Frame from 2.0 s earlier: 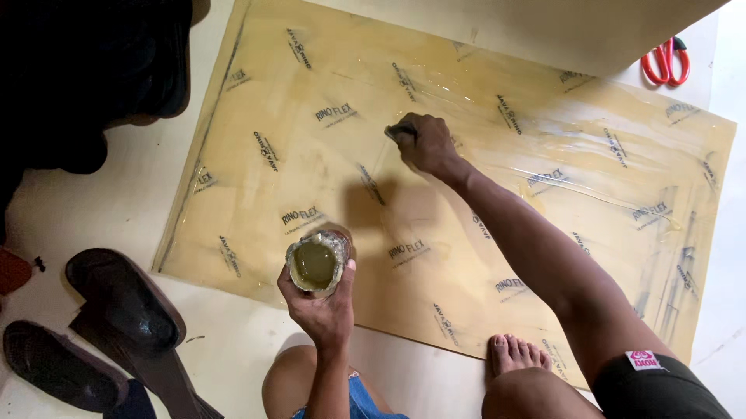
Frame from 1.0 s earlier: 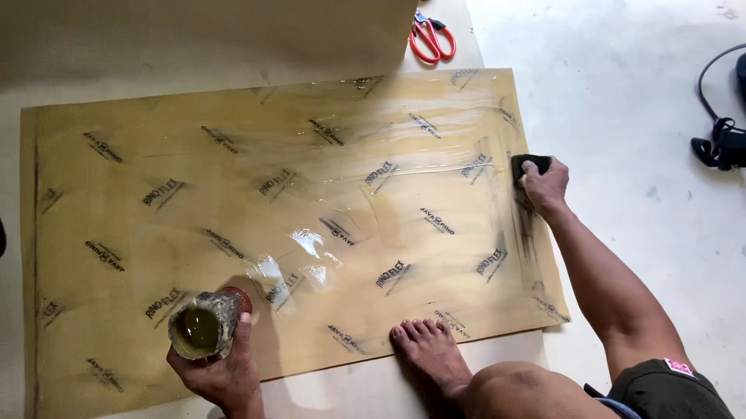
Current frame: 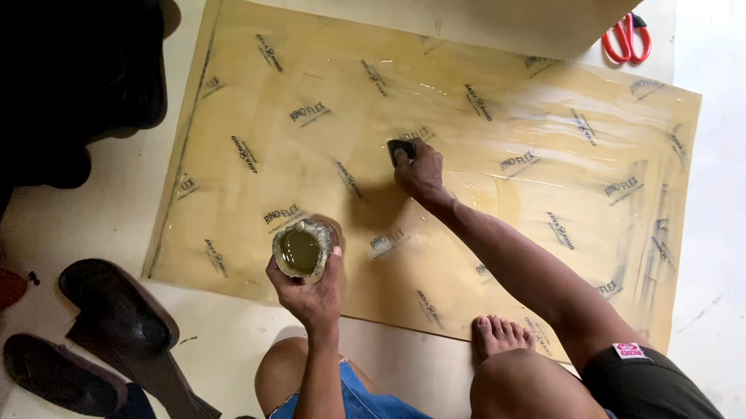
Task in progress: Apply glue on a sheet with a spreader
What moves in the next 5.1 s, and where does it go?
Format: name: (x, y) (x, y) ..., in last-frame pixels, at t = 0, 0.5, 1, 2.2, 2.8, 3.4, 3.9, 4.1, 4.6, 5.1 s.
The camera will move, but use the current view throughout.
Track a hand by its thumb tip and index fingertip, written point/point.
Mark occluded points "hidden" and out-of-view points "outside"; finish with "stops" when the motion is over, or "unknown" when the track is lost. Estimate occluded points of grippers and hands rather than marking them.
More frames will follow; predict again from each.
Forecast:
black glue spreader: (402, 149) (558, 178) (625, 206) (600, 206) (569, 204) (371, 198) (671, 248) (619, 225) (628, 249) (676, 234)
open glue can: (304, 248) (345, 248) (380, 243) (373, 246) (366, 245) (317, 246) (389, 253) (422, 256) (523, 294) (532, 283)
left hand: (338, 250)/(284, 247) (354, 249)/(309, 246) (368, 250)/(319, 239) (364, 247)/(318, 240) (356, 249)/(309, 244) (338, 250)/(284, 246) (371, 251)/(324, 242) (392, 254)/(349, 247) (471, 293)/(438, 260) (484, 292)/(453, 252)
right hand: (398, 150)/(401, 150) (560, 176)/(572, 183) (630, 202)/(631, 208) (594, 203)/(605, 213) (561, 196)/(566, 199) (373, 199)/(373, 200) (658, 240)/(669, 246) (625, 222)/(620, 222) (636, 246)/(627, 251) (679, 228)/(669, 235)

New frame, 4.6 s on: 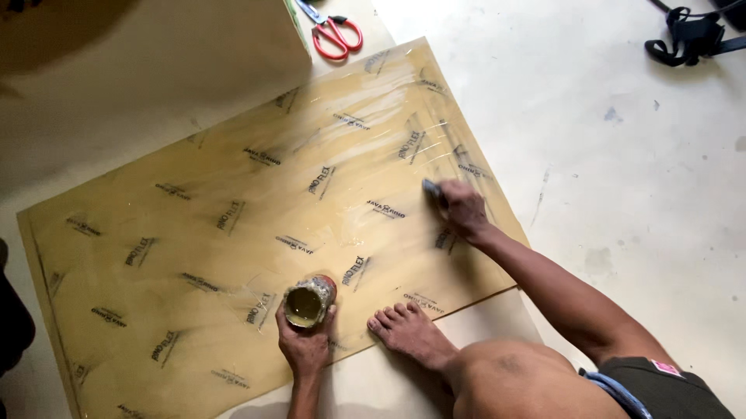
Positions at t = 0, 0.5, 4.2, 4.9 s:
black glue spreader: (432, 189) (473, 148) (398, 297) (338, 286)
open glue can: (309, 301) (331, 281) (315, 345) (323, 307)
left hand: (331, 306)/(292, 297) (349, 296)/(310, 279) outside (357, 291)/(312, 280)
right hand: (434, 184)/(435, 190) (470, 142)/(470, 152) (407, 300)/(395, 291) (343, 286)/(331, 285)

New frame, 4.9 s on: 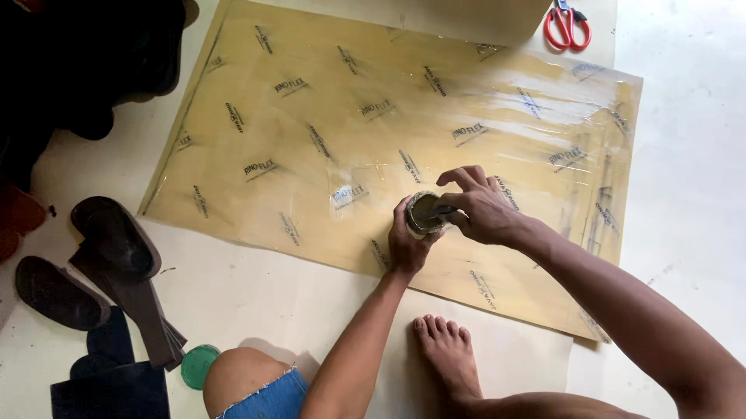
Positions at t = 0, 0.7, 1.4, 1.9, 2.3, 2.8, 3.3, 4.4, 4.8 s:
black glue spreader: (441, 212) (448, 215) (679, 185) (641, 198) (619, 148) (624, 207) (646, 263) (660, 292) (616, 306)
open glue can: (425, 214) (419, 218) (396, 211) stops
large tan printed rubber sheet: (375, 143) (375, 143) (375, 143) (375, 143) (415, 136) (421, 135) (414, 137) (398, 145) (391, 145)
left hand: (444, 231)/(411, 197) (437, 233)/(400, 199) (434, 287)/(418, 282) (448, 329)/(464, 326) (570, 332)/(568, 332) (580, 325)/(578, 326) (581, 326)/(580, 331) (578, 324)/(576, 321) (566, 318)/(565, 317)
right hand: (444, 215)/(435, 207) (452, 214)/(453, 214) (675, 183)/(682, 188) (644, 199)/(635, 209) (625, 154)/(616, 143) (635, 204)/(620, 203) (646, 260)/(636, 261) (649, 300)/(647, 301) (622, 301)/(609, 294)

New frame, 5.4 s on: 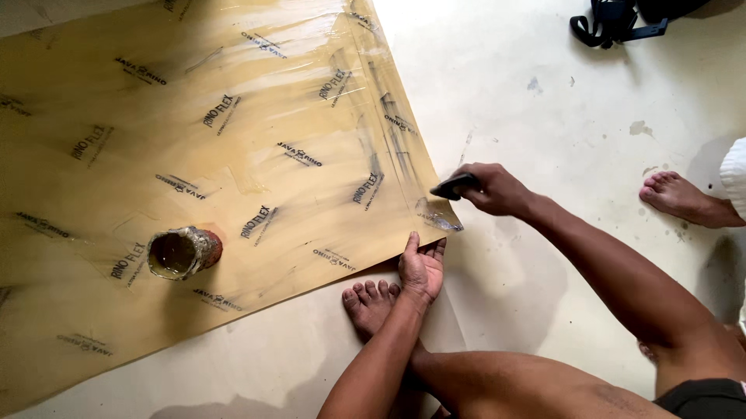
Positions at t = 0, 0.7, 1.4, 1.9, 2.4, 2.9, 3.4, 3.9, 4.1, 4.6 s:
black glue spreader: (455, 186) (415, 105) (385, 80) (428, 191) (454, 219) (387, 132) (376, 99) (419, 201) (427, 215) (404, 138)
left hand: (415, 231)/(422, 229) (399, 239)/(405, 241) (399, 246)/(406, 240) (394, 241)/(402, 238) (380, 239)/(395, 236) (379, 246)/(386, 245) (378, 250)/(380, 242) (375, 241)/(383, 239) stops
right hand: (460, 187)/(457, 186) (409, 109)/(418, 121) (391, 75)/(384, 73) (428, 186)/(422, 183) (454, 218)/(445, 215) (387, 124)/(393, 130) (384, 96)/(376, 98) (420, 196)/(413, 192) (426, 215)/(419, 210) (398, 146)/(399, 148)

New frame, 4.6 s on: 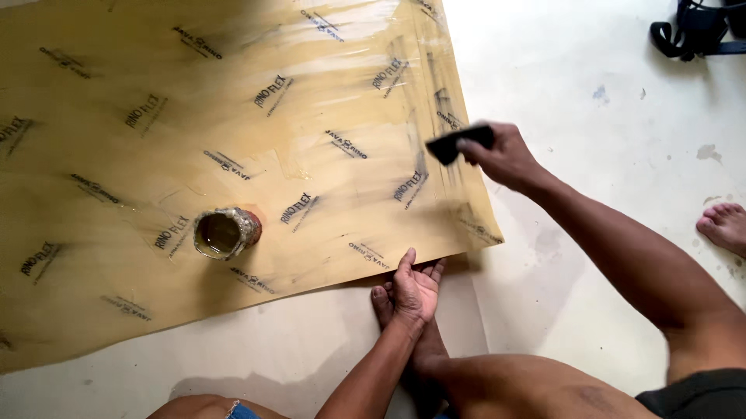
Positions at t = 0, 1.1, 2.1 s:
black glue spreader: (458, 143) (446, 204) (460, 260)
right hand: (451, 151)/(451, 153) (447, 197)/(440, 193) (462, 258)/(457, 252)

